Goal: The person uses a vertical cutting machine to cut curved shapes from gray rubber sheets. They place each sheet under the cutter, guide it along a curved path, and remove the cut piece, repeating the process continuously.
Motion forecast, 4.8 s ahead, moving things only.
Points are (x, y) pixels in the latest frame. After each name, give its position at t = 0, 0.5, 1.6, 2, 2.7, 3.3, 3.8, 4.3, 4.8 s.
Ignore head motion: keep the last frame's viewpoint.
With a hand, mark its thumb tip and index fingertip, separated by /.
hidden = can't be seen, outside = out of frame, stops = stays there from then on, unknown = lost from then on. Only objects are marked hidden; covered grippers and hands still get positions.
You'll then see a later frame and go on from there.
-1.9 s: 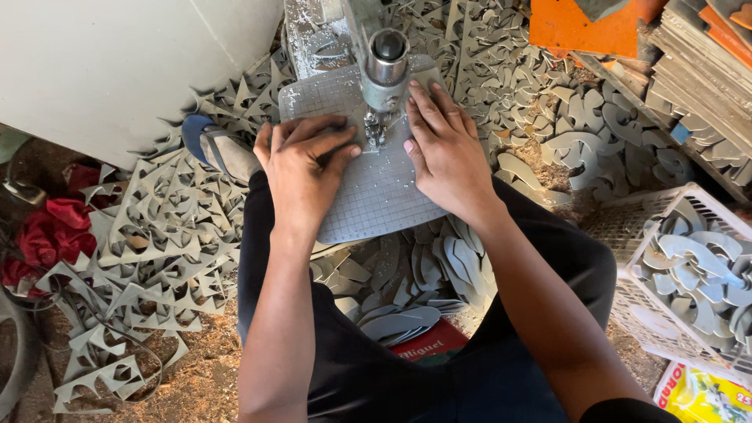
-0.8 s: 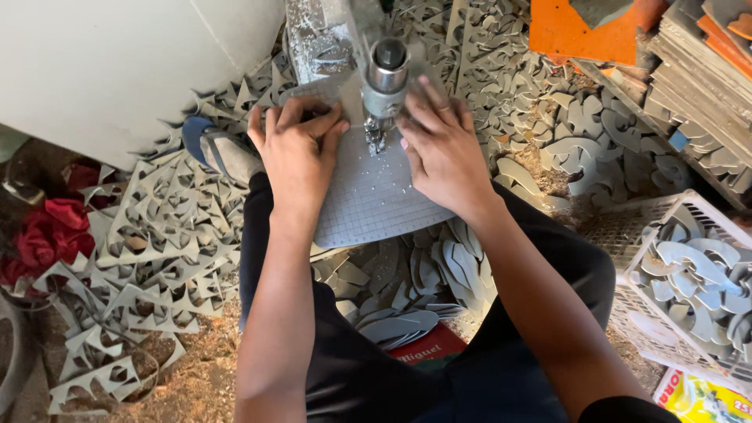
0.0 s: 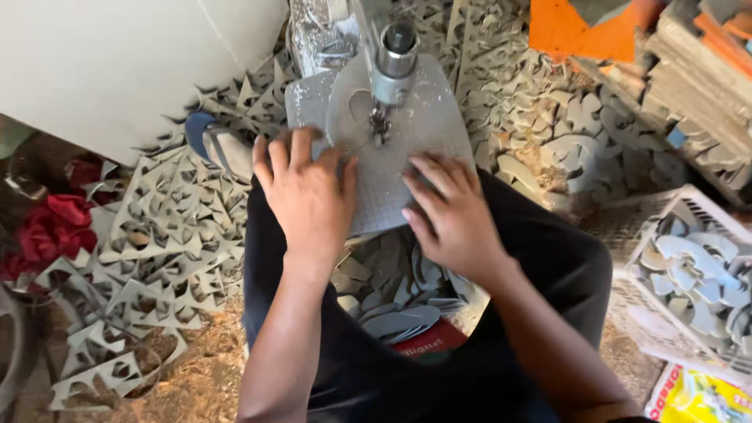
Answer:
curved gray rubber piece: (343, 118) (346, 179) hidden hidden hidden hidden hidden hidden hidden
curved gray rubber piece: hidden hidden hidden hidden (407, 203) (400, 180) (390, 165) (390, 159) (388, 158)
left hand: (353, 167)/(340, 156) (374, 226)/(374, 212) (336, 144)/(335, 136) (339, 148)/(340, 139) (385, 205)/(379, 186) (368, 183)/(359, 164) (371, 190)/(358, 153) (373, 182)/(358, 148) (373, 180)/(357, 145)
right hand: (412, 217)/(415, 185) (385, 226)/(374, 192) (389, 275)/(369, 248) (378, 269)/(377, 248) (422, 233)/(421, 179) (421, 200)/(430, 149) (416, 179)/(414, 138) (417, 168)/(411, 127) (415, 166)/(410, 126)

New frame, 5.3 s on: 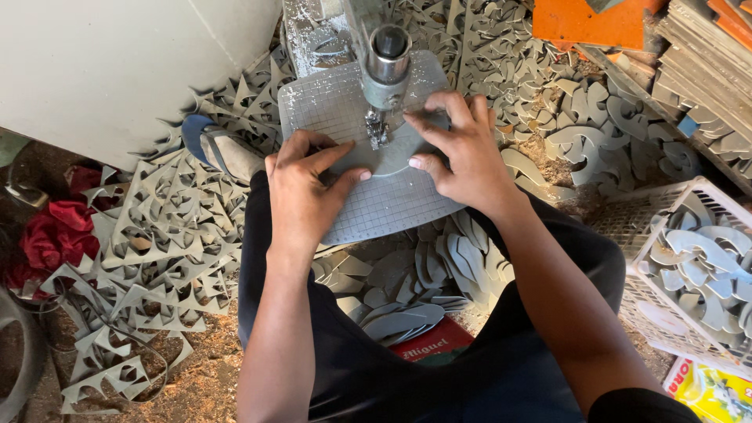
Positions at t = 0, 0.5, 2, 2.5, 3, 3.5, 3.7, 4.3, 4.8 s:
left hand: (366, 180)/(351, 143) (358, 170)/(340, 132) (378, 160)/(340, 107) (369, 150)/(349, 94) (371, 160)/(353, 119) (377, 167)/(355, 113) (376, 165)/(359, 110) (368, 154)/(364, 106) (366, 149)/(362, 106)
right hand: (412, 166)/(407, 121) (405, 171)/(415, 128) (412, 185)/(425, 146) (396, 184)/(422, 153) (390, 183)/(417, 155) (391, 196)/(413, 156) (398, 196)/(413, 157) (385, 195)/(400, 122) (380, 194)/(403, 119)

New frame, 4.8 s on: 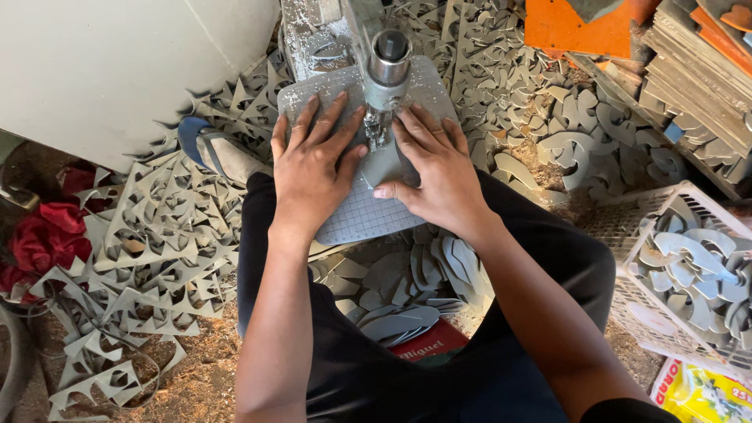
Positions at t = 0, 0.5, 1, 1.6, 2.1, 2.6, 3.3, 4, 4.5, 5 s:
curved gray rubber piece: (376, 163) (375, 160) (373, 162) (367, 164) (363, 160) (359, 154) (356, 146) (354, 139) (350, 131) (350, 104)
left hand: (363, 152)/(360, 110) (372, 172)/(356, 126) (370, 178)/(355, 128) (380, 180)/(359, 127) (378, 175)/(357, 128) (374, 168)/(353, 126) (371, 162)/(355, 127) (368, 156)/(356, 125) (367, 148)/(358, 120) (351, 122)/(345, 100)
right hand: (377, 196)/(400, 122) (372, 193)/(404, 118) (368, 195)/(407, 105) (385, 198)/(399, 121) (381, 193)/(400, 121) (379, 191)/(401, 121) (378, 185)/(400, 119) (376, 182)/(402, 118) (376, 181)/(405, 123) (374, 171)/(402, 116)

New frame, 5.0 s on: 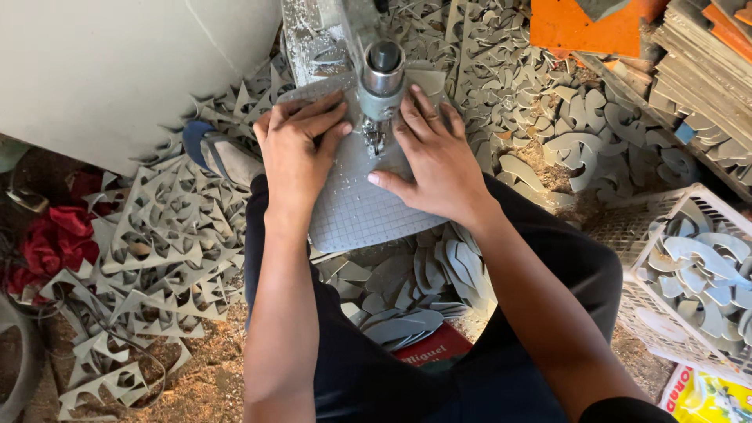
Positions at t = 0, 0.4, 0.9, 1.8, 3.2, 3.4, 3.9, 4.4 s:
curved gray rubber piece: (349, 110) (336, 107) (324, 194) hidden hidden hidden hidden hidden
small gray rubber offcut: (428, 87) (446, 96) hidden hidden hidden hidden hidden hidden
curved gray rubber piece: hidden hidden hidden hidden (411, 207) (391, 198) (392, 190) (394, 186)
left hand: (350, 128)/(344, 106) (343, 139)/(330, 124) (376, 250)/(375, 239) (340, 167)/(343, 152) (340, 170)/(342, 157) (377, 209)/(362, 183) (365, 205)/(354, 181) (377, 207)/(359, 173)
right hand: (373, 177)/(402, 122) (430, 141)/(459, 99) (383, 248)/(368, 209) (387, 279)/(371, 252) (436, 216)/(429, 202) (402, 228)/(406, 189) (421, 218)/(425, 186) (417, 214)/(419, 185)

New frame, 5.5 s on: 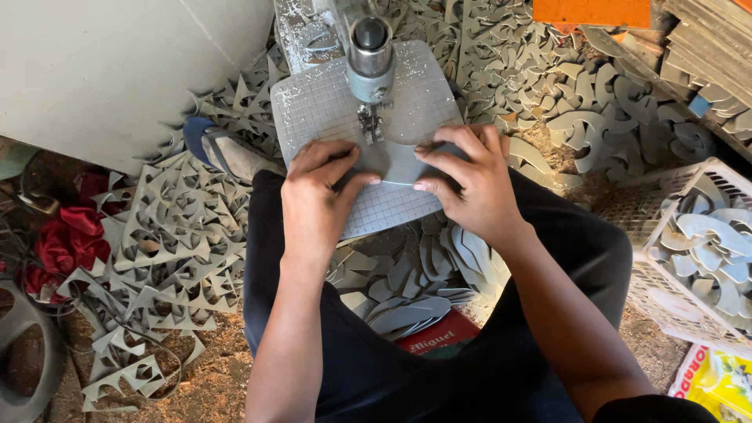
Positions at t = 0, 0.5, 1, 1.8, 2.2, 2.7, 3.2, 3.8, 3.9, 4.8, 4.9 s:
curved gray rubber piece: (392, 163) (391, 161) (388, 159) (384, 154) (382, 153) (381, 151) (376, 153) (376, 150) (378, 150) (379, 153) (388, 165)
left hand: (374, 180)/(357, 154) (372, 176)/(357, 147) (367, 171)/(354, 141) (360, 163)/(350, 129) (360, 159)/(345, 124) (355, 156)/(344, 122) (379, 164)/(344, 116) (374, 157)/(350, 102) (372, 156)/(351, 101) (369, 155)/(347, 99) (379, 174)/(343, 115)
right hand: (415, 187)/(421, 158) (412, 184)/(418, 160) (403, 185)/(415, 162) (399, 181)/(409, 159) (394, 177)/(411, 158) (391, 175)/(407, 155) (387, 173)/(405, 150) (376, 172)/(398, 151) (375, 172)/(398, 151) (369, 177)/(398, 134) (399, 198)/(416, 143)

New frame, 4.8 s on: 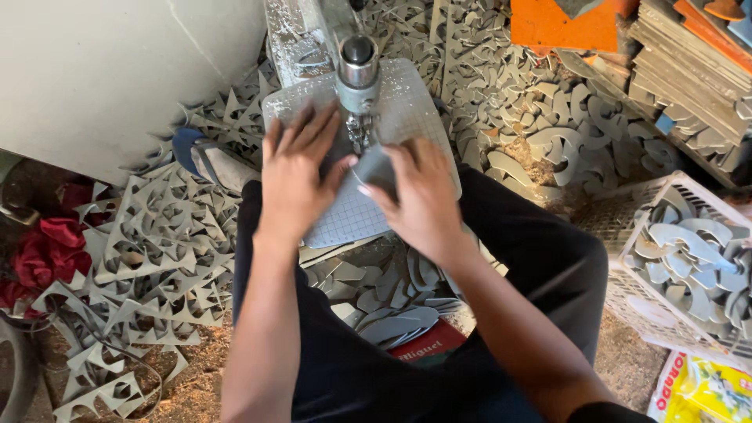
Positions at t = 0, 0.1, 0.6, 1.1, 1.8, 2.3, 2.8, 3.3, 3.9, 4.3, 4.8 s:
curved gray rubber piece: (367, 163) (375, 175) (376, 180) (373, 177) (369, 171) (365, 170) (360, 169) (356, 162) (362, 145) (364, 134) (368, 131)
left hand: (357, 165)/(336, 113) (367, 184)/(332, 127) (388, 195)/(334, 135) (383, 192)/(334, 128) (366, 189)/(340, 116) (357, 178)/(343, 112) (348, 169)/(337, 109) (340, 153)/(329, 107) (362, 180)/(336, 136) (350, 173)/(333, 134) (344, 163)/(330, 130)
right hand: (357, 186)/(384, 145) (386, 206)/(402, 154) (397, 215)/(405, 175) (391, 215)/(403, 171) (375, 222)/(390, 127) (355, 218)/(392, 122) (335, 208)/(393, 127) (332, 201)/(393, 137) (401, 168)/(395, 136) (403, 174)/(399, 139) (405, 181)/(401, 147)

